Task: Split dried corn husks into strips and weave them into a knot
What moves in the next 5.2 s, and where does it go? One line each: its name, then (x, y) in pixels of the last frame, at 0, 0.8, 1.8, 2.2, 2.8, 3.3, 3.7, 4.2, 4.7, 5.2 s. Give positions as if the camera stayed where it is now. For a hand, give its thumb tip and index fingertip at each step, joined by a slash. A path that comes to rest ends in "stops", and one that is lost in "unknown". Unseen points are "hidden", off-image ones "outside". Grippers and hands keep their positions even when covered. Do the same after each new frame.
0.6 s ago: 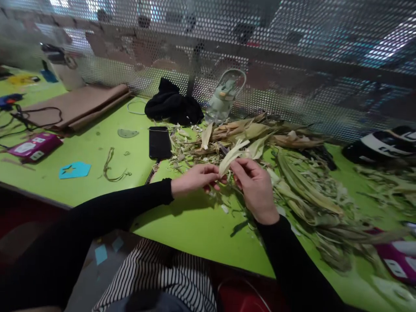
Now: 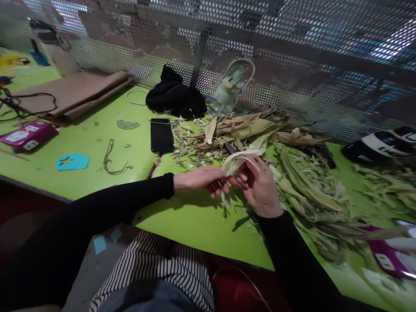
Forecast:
pale corn husk strips: (229, 166) (229, 164) (228, 168) (228, 173) (225, 166) (220, 167) (223, 165) (219, 165) (226, 168) (226, 156)
left hand: (229, 172)/(235, 185) (230, 174)/(222, 181) (237, 182)/(230, 184) (226, 167)/(228, 178) (228, 180)/(221, 190) (227, 181)/(223, 190) (220, 166)/(226, 171) (218, 164)/(221, 170) (221, 174)/(221, 167) (236, 165)/(230, 164)
right hand: (242, 154)/(245, 163) (233, 158)/(230, 164) (230, 163)/(235, 166) (236, 159)/(238, 163) (220, 168)/(220, 172) (217, 173)/(217, 170) (228, 165)/(227, 165) (223, 167)/(222, 164) (229, 166)/(231, 165) (235, 158)/(223, 173)

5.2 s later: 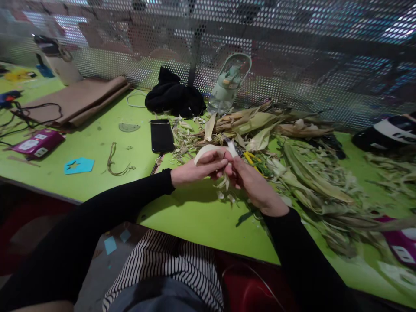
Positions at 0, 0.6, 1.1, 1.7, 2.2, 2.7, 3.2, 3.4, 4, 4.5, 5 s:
pale corn husk strips: (225, 152) (228, 156) (226, 157) (225, 158) (222, 160) (218, 169) (224, 169) (226, 166) (226, 160) (226, 161) (224, 155)
left hand: (235, 160)/(230, 160) (222, 153)/(220, 157) (225, 157)/(223, 161) (223, 153)/(221, 159) (221, 153)/(222, 159) (224, 178)/(221, 185) (228, 169)/(227, 178) (226, 168)/(228, 171) (219, 161)/(225, 164) (222, 151)/(227, 157) (220, 155)/(221, 154)
right hand: (234, 153)/(224, 170) (233, 154)/(233, 164) (231, 155)/(235, 160) (231, 159)/(231, 158) (225, 170)/(225, 171) (218, 167)/(219, 165) (228, 162)/(230, 161) (237, 157)/(240, 158) (246, 151)/(250, 151) (235, 158)/(238, 158) (230, 166)/(224, 156)

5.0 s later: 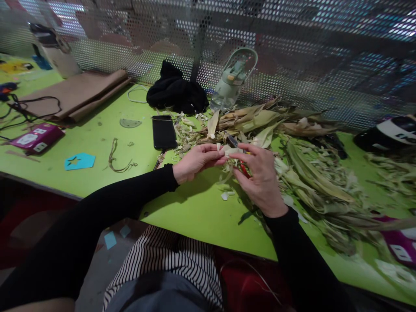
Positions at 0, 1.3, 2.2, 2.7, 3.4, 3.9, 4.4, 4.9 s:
pale corn husk strips: (228, 153) (235, 163) (233, 168) (230, 160) (229, 160) (230, 161) (230, 160) (230, 164)
left hand: (224, 152)/(225, 152) (234, 165)/(226, 163) (232, 171)/(226, 169) (230, 162)/(223, 161) (228, 157)/(222, 158) (230, 160)/(224, 161) (228, 161)/(223, 163) (228, 176)/(227, 172)
right hand: (233, 164)/(228, 154) (242, 154)/(242, 159) (266, 145)/(262, 151) (236, 157)/(236, 165) (232, 164)/(232, 166) (231, 165)/(234, 168) (231, 165)/(233, 167) (227, 168)/(225, 162)

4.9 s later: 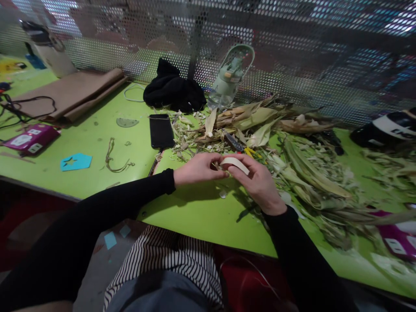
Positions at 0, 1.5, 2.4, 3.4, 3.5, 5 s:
pale corn husk strips: (228, 162) (221, 162) (225, 168) (226, 153) (226, 152) (223, 156)
left hand: (226, 174)/(225, 170) (224, 158)/(226, 167) (225, 170)/(232, 170) (222, 153)/(224, 152) (222, 155)/(225, 152) (225, 158)/(240, 157)
right hand: (225, 167)/(223, 160) (225, 166)/(223, 164) (227, 168)/(224, 169) (218, 165)/(219, 170) (212, 165)/(214, 173) (228, 156)/(220, 169)

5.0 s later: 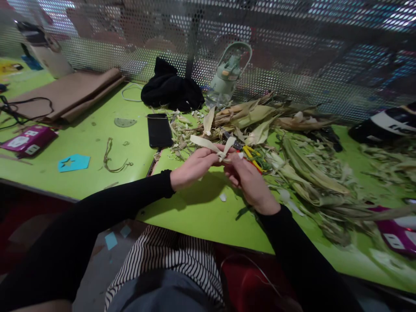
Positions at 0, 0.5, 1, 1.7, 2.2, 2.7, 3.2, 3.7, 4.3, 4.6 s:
pale corn husk strips: (222, 154) (227, 162) (230, 165) (226, 156) (226, 159) (228, 156) (233, 161) (228, 159) (230, 162) (230, 170)
left hand: (223, 157)/(238, 155) (237, 175)/(238, 168) (243, 169)/(232, 180) (225, 148)/(216, 161) (230, 160)/(225, 166) (227, 151)/(224, 161) (236, 161)/(228, 169) (224, 147)/(219, 161) (230, 166)/(226, 165) (231, 178)/(226, 181)
right hand: (226, 154)/(218, 167) (236, 150)/(229, 152) (234, 155)/(226, 159) (239, 151)/(228, 163) (223, 164)/(216, 159) (235, 155)/(230, 155) (239, 150)/(236, 154) (243, 152)/(237, 155) (236, 154)/(233, 156) (222, 164)/(223, 162)

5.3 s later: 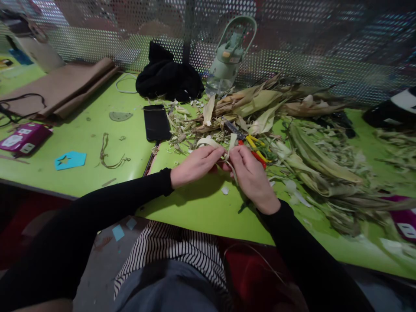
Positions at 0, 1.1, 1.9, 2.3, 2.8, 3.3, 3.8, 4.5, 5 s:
pale corn husk strips: (228, 155) (233, 157) (234, 159) (235, 158) (241, 166) (239, 155) (230, 152) (238, 153) (257, 154)
left hand: (226, 147)/(226, 163) (230, 162)/(228, 164) (231, 164)/(232, 165) (233, 164)/(232, 165) (242, 172)/(237, 172) (239, 157)/(236, 162) (240, 160)/(239, 157) (235, 149)/(228, 146) (239, 158)/(225, 163)
right hand: (227, 148)/(227, 160) (236, 144)/(231, 152) (235, 147)/(230, 153) (242, 141)/(235, 162) (246, 139)/(229, 154) (240, 143)/(223, 150) (223, 159)/(226, 148) (225, 157)/(229, 154) (238, 154)/(241, 151)

